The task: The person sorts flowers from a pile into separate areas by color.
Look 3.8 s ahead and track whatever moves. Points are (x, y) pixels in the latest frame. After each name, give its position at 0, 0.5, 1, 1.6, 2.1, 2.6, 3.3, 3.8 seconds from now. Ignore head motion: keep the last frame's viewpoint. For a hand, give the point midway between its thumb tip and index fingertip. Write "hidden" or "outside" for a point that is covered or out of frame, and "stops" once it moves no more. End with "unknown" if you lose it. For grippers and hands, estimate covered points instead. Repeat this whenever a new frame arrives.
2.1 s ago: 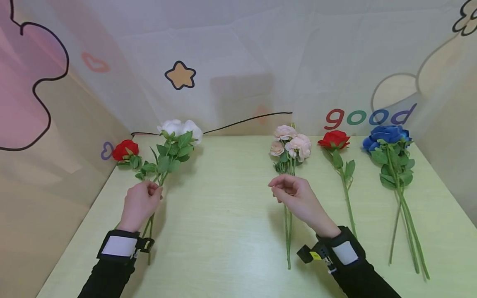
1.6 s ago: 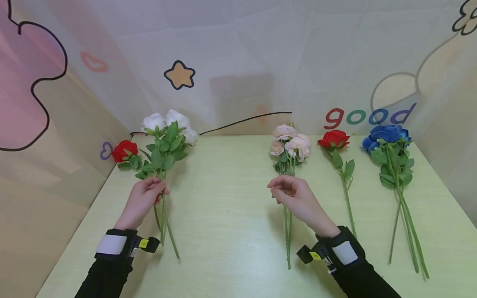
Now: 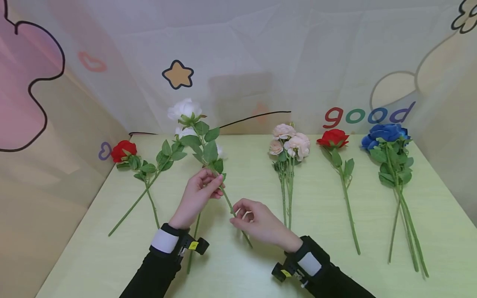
white rose: (215, 170) (227, 172) (239, 174) (233, 175) (227, 177) stops
white rose: (219, 159) (219, 159) (204, 192) (189, 192) (166, 192) (167, 192) (175, 186) (211, 172)
left hand: (226, 177) (226, 182) (209, 194) (197, 200) (177, 199) (177, 200) (187, 194) (219, 181)
right hand: (235, 213) (240, 215) (244, 213) (237, 214) (233, 215) (231, 215) (246, 203) (264, 193)

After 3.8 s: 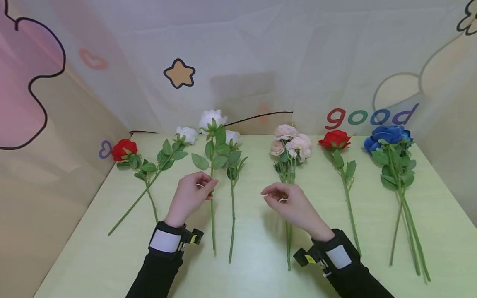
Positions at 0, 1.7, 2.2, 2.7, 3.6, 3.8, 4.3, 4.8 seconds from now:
white rose: (212, 173) (242, 192) (239, 186) (234, 184) stops
left hand: (220, 182) (241, 204) (239, 195) (239, 203) (232, 193) (230, 192) (207, 188) (160, 192)
right hand: (265, 194) (264, 194) (263, 195) (263, 195) (265, 194) (265, 194) (253, 190) (224, 189)

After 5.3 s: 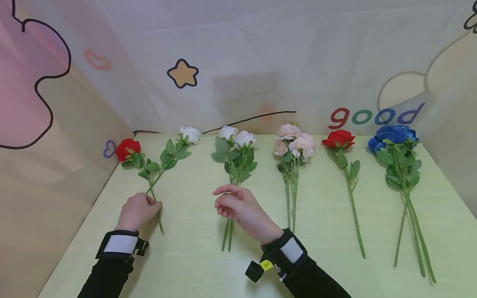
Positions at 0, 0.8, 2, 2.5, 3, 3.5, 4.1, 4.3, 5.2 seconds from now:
red rose: (148, 180) (148, 177) (220, 148) (245, 143) (263, 152) (274, 163) (280, 166) (283, 168) (303, 160)
left hand: (166, 203) (164, 194) (230, 173) (256, 176) (269, 188) (278, 198) (283, 205) (285, 207) (278, 198)
right hand: (220, 193) (224, 193) (274, 181) (277, 181) (281, 177) (283, 173) (283, 176) (282, 177) (301, 172)

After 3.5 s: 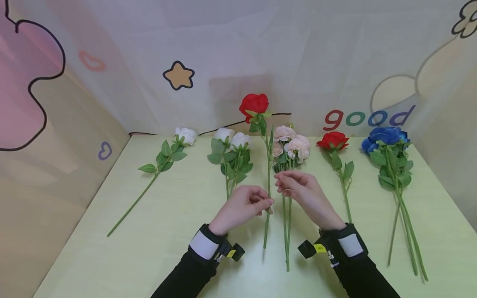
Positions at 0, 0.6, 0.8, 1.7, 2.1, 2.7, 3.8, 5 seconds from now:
red rose: (269, 164) (275, 167) (278, 169) (299, 162) (339, 161) (361, 170) (350, 185) (344, 186)
left hand: (274, 199) (279, 206) (280, 208) (273, 199) (258, 187) (249, 183) stops
right hand: (278, 174) (278, 177) (278, 178) (297, 173) (330, 170) (352, 180) (340, 194) (337, 193)

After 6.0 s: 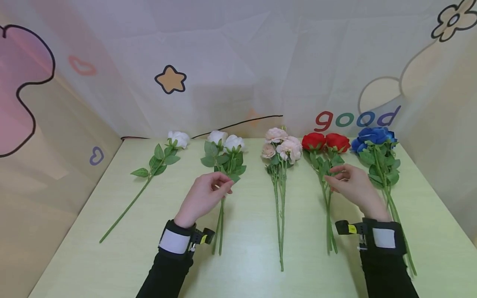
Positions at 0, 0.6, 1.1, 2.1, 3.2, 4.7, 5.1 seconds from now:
white rose: (150, 178) (150, 178) (150, 178) (153, 177) (171, 182) (220, 164) (220, 175)
left hand: (237, 182) (217, 178) (173, 188) (147, 197) (179, 200) (226, 190) (226, 197)
right hand: (324, 173) (299, 164) (252, 169) (203, 189) (217, 188) (257, 180) (258, 179)

